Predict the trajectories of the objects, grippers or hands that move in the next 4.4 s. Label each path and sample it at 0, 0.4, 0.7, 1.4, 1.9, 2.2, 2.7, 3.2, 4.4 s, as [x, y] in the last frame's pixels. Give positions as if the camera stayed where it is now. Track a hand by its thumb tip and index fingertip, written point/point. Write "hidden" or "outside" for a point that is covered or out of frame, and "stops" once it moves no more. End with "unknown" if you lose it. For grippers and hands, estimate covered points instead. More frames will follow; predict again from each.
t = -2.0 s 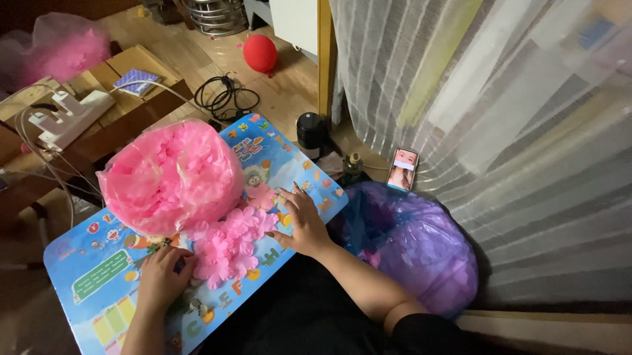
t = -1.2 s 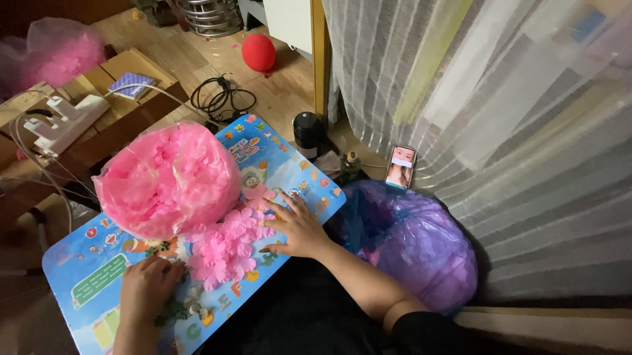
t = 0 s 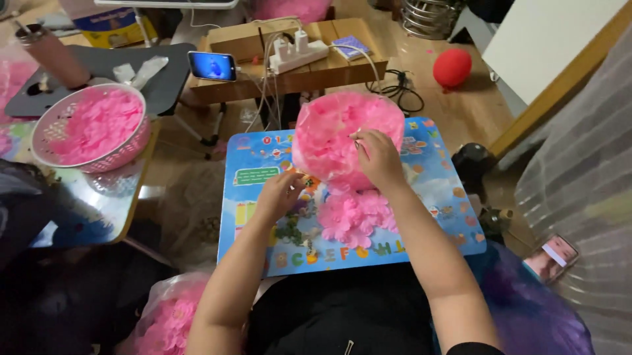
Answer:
pink fabric flower: hidden hidden [320, 147] [282, 184] [277, 194] [279, 193] [273, 185] [278, 178] [276, 188]
left hand: [304, 186]/[303, 177] [298, 189]/[296, 180] [284, 187]/[284, 180] [264, 175]/[266, 174] [270, 193]/[270, 191] [274, 194]/[275, 193] [265, 189]/[262, 184] [273, 188]/[266, 184] [286, 197]/[276, 186]
right hand: [356, 146]/[352, 139] [334, 156]/[332, 153] [322, 144]/[325, 144] [282, 185]/[285, 183] [276, 197]/[278, 197] [278, 197]/[281, 195] [277, 197]/[279, 172] [284, 185]/[284, 178] [285, 188]/[280, 186]

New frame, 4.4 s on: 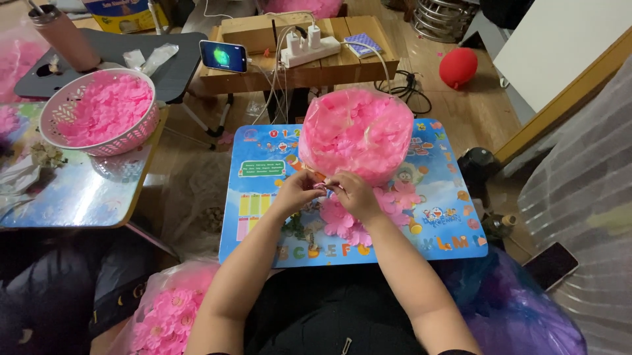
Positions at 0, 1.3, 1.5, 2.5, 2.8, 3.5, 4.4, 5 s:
pink fabric flower: [322, 184] [335, 181] [335, 183] [327, 183] [324, 183] [297, 162] [318, 191] [327, 190]
left hand: [328, 196]/[321, 183] [325, 192]/[323, 179] [333, 196]/[329, 187] [327, 193]/[313, 160] [326, 187]/[326, 177] [301, 166]/[295, 160] [311, 191]/[312, 186] [320, 207]/[322, 196]
right hand: [330, 187]/[327, 184] [345, 176]/[347, 173] [339, 178]/[339, 174] [336, 191]/[331, 184] [327, 192]/[330, 174] [312, 206]/[313, 199] [326, 194]/[327, 193] [335, 189]/[336, 186]

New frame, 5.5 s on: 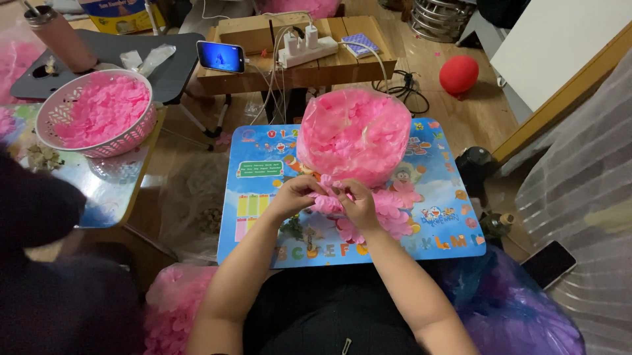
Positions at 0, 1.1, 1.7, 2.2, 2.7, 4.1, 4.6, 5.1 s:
pink fabric flower: [327, 194] [325, 187] [328, 188] [330, 187] [331, 186] [326, 184] [336, 181] [338, 180]
left hand: [321, 204]/[323, 196] [329, 197]/[323, 170] [329, 202]/[327, 175] [331, 194]/[315, 185] [328, 191]/[317, 193] [319, 180]/[312, 190] [323, 182]/[312, 193] [307, 193]/[304, 190]
right hand: [334, 191]/[335, 187] [328, 203]/[328, 188] [329, 205]/[332, 189] [352, 181]/[343, 190] [346, 184]/[341, 190] [338, 192]/[334, 184] [341, 189]/[342, 182] [344, 187]/[351, 177]

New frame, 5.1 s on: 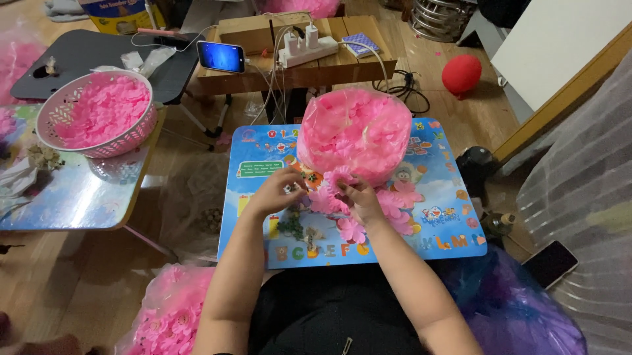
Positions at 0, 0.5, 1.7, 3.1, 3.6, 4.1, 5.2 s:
pink fabric flower: [337, 179] [338, 181] [319, 192] stops
left hand: [306, 193]/[303, 190] [312, 259]/[326, 226] [314, 181]/[312, 172] [317, 189]/[323, 182] [317, 187]/[319, 186] [321, 191]/[321, 190] [317, 195]/[315, 193]
right hand: [342, 186]/[350, 177] [344, 184]/[353, 173] [325, 204]/[322, 192] [332, 201]/[325, 195] [330, 199]/[326, 195] [329, 204]/[323, 199] [330, 206]/[325, 206]

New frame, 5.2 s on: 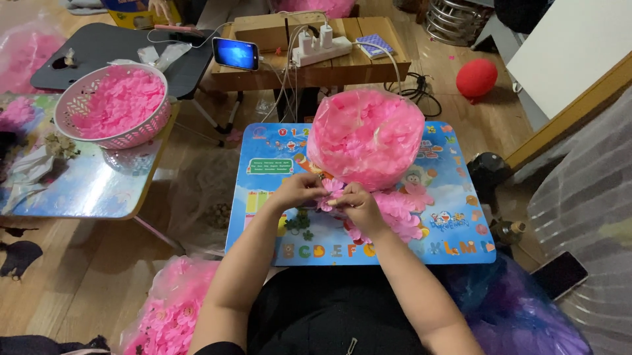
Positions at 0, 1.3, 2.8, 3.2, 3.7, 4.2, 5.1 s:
left hand: [326, 195]/[323, 193] [323, 193]/[327, 181] [329, 183]/[332, 186] [335, 201]/[332, 194] [331, 186]/[331, 189] [337, 200]/[336, 196] [339, 200]/[337, 194]
right hand: [338, 207]/[333, 207] [330, 201]/[338, 190] [348, 192]/[351, 197] [342, 198]/[343, 199] [345, 192]/[349, 199] [345, 195]/[344, 203] [344, 194]/[342, 193]

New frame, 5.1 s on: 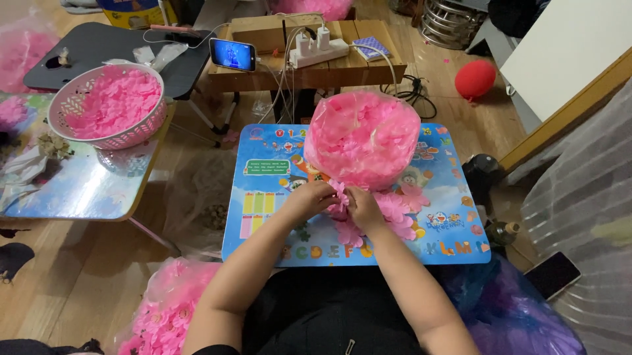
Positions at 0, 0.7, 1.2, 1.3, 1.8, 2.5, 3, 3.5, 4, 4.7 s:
left hand: [338, 201]/[335, 195] [337, 199]/[333, 201] [341, 201]/[339, 193] [341, 199]/[336, 182] [335, 201]/[331, 202] [335, 197]/[335, 189] [333, 202]/[329, 202] [337, 200]/[335, 190] [328, 199]/[327, 203] [333, 199]/[326, 194]
right hand: [343, 195]/[341, 193] [342, 196]/[342, 196] [345, 192]/[349, 205] [347, 190]/[350, 202] [340, 196]/[344, 200] [345, 192]/[349, 204] [340, 197]/[338, 199] [353, 197]/[342, 200] [339, 199]/[339, 203] [347, 195]/[348, 206]

